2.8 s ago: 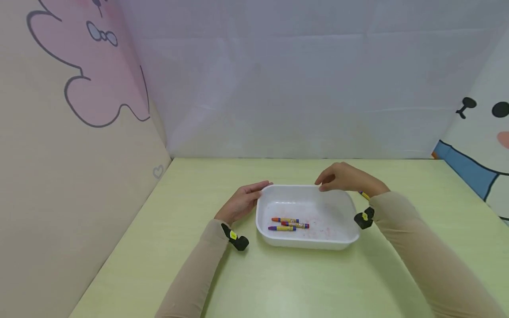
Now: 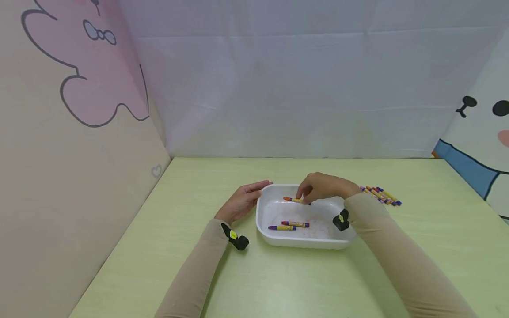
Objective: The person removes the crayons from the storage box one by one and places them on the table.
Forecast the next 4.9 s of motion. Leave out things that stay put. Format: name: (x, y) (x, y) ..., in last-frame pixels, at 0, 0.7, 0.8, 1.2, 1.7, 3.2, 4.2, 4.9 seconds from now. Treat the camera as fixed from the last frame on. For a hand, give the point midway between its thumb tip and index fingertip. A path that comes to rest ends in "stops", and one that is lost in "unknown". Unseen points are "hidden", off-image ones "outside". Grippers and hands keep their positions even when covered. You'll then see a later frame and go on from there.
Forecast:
orange crayon with yellow wrapper: (297, 201) (325, 186) (329, 184) (350, 180) (375, 183) hidden (394, 196) (394, 196)
right hand: (300, 203) (327, 187) (330, 186) (352, 182) (379, 185) unknown

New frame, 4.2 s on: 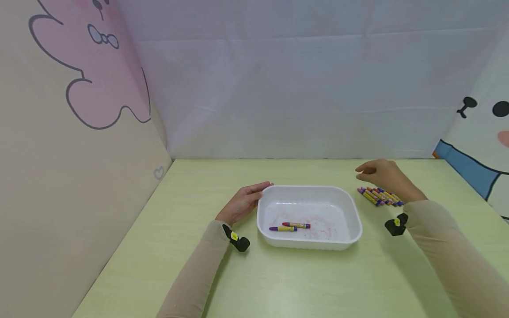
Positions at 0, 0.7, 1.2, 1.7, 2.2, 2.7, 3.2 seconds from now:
red crayon with yellow wrapper: (296, 225) (296, 225) (296, 225) (297, 223) (297, 222) (298, 217) (307, 206)
right hand: (354, 175) (307, 195) (300, 215) (299, 223) (299, 223) (300, 219) (307, 209)

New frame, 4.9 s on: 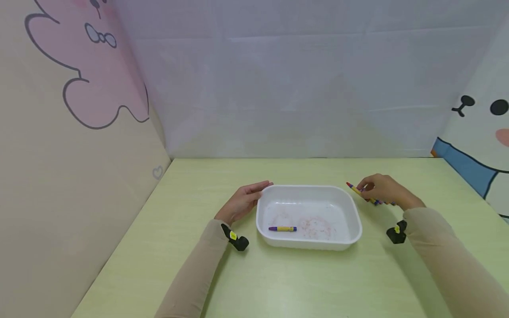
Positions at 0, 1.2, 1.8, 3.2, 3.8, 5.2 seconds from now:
purple crayon with yellow wrapper: (282, 229) (282, 229) (282, 229) (282, 229) (282, 229) (286, 217)

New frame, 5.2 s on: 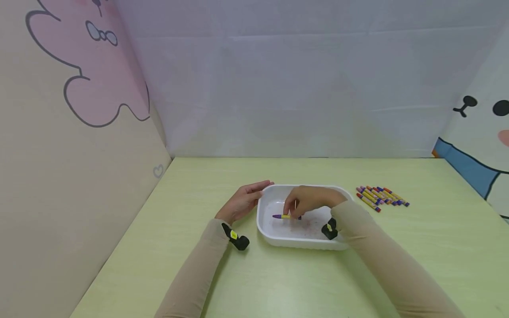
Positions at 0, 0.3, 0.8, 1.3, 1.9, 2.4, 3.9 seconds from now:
purple crayon with yellow wrapper: (286, 216) (295, 208) (313, 200) (335, 194) (358, 195) (369, 203) (372, 208)
right hand: (288, 218) (295, 210) (314, 201) (335, 195) (356, 197) (368, 205) (372, 210)

